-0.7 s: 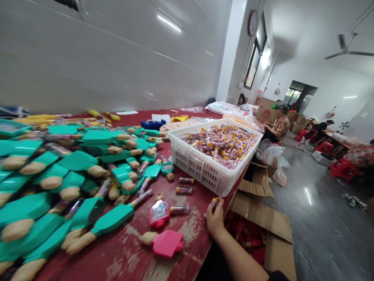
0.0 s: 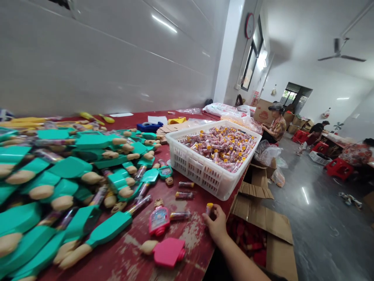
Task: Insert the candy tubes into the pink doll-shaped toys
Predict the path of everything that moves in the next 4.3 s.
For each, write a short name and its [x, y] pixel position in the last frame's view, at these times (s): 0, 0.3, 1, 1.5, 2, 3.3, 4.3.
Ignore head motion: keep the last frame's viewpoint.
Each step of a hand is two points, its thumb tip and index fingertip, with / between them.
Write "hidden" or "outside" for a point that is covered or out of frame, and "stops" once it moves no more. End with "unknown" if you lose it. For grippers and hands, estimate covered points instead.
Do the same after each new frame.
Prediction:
candy tube with yellow cap: [210, 210] [202, 220] outside outside outside outside outside
right hand: [206, 214]/[210, 206] [201, 220]/[197, 221] outside outside outside outside/[188, 280] outside

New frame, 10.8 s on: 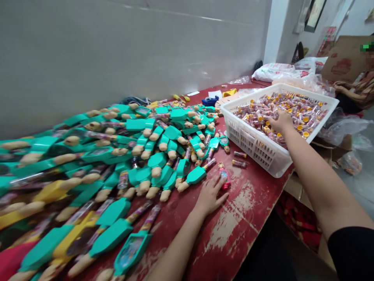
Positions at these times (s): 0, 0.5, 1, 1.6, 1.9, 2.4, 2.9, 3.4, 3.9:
pink doll-shaped toy: [224, 180] [215, 193] [218, 193] [210, 234] [211, 275] outside outside [214, 257] hidden
candy tube with yellow cap: [239, 164] [239, 164] [243, 182] [250, 218] [241, 261] outside [249, 273] [240, 245] hidden
left hand: [226, 192]/[227, 179] [216, 204]/[221, 190] [219, 201]/[215, 184] [212, 231]/[215, 213] outside/[221, 248] outside [220, 271]/[226, 274] [208, 255]/[218, 247] unknown
right hand: [270, 118]/[273, 118] [274, 109]/[277, 105] [235, 171]/[233, 166] [246, 223]/[248, 217] outside/[231, 257] outside [231, 267]/outside [225, 265]/[236, 264] [236, 210]/[237, 203]

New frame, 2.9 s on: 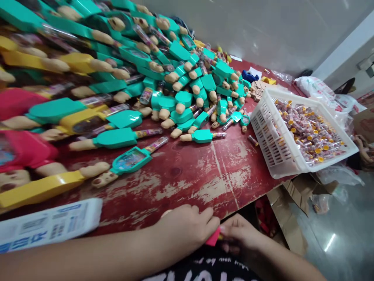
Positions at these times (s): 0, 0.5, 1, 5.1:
pink doll-shaped toy: [212, 237] [199, 209] hidden hidden
candy tube with yellow cap: [224, 236] [220, 212] hidden hidden
left hand: [202, 221]/[205, 226] [192, 204]/[200, 204] unknown
right hand: [219, 223]/[223, 245] [207, 219]/[211, 224] [227, 185]/[228, 180] [286, 231]/[280, 222]

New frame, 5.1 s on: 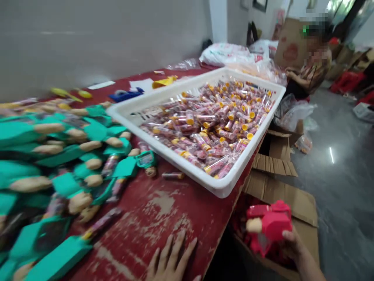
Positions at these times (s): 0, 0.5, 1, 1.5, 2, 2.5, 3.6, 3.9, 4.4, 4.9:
pink doll-shaped toy: [275, 222] [107, 274] outside outside outside hidden outside hidden outside outside
pink doll-shaped toy: hidden [117, 267] [102, 271] [89, 274] stops
candy tube with yellow cap: [173, 176] [173, 176] [173, 176] [163, 187] outside hidden hidden hidden outside outside
right hand: [278, 231]/[272, 219] [104, 279]/[129, 242] unknown

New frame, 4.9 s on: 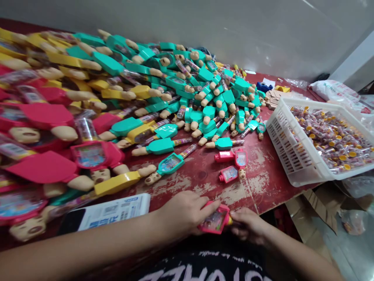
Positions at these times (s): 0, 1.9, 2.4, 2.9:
right hand: [230, 211]/[235, 228] [314, 143]/[316, 143] [308, 146]/[309, 142] [311, 138]/[313, 138]

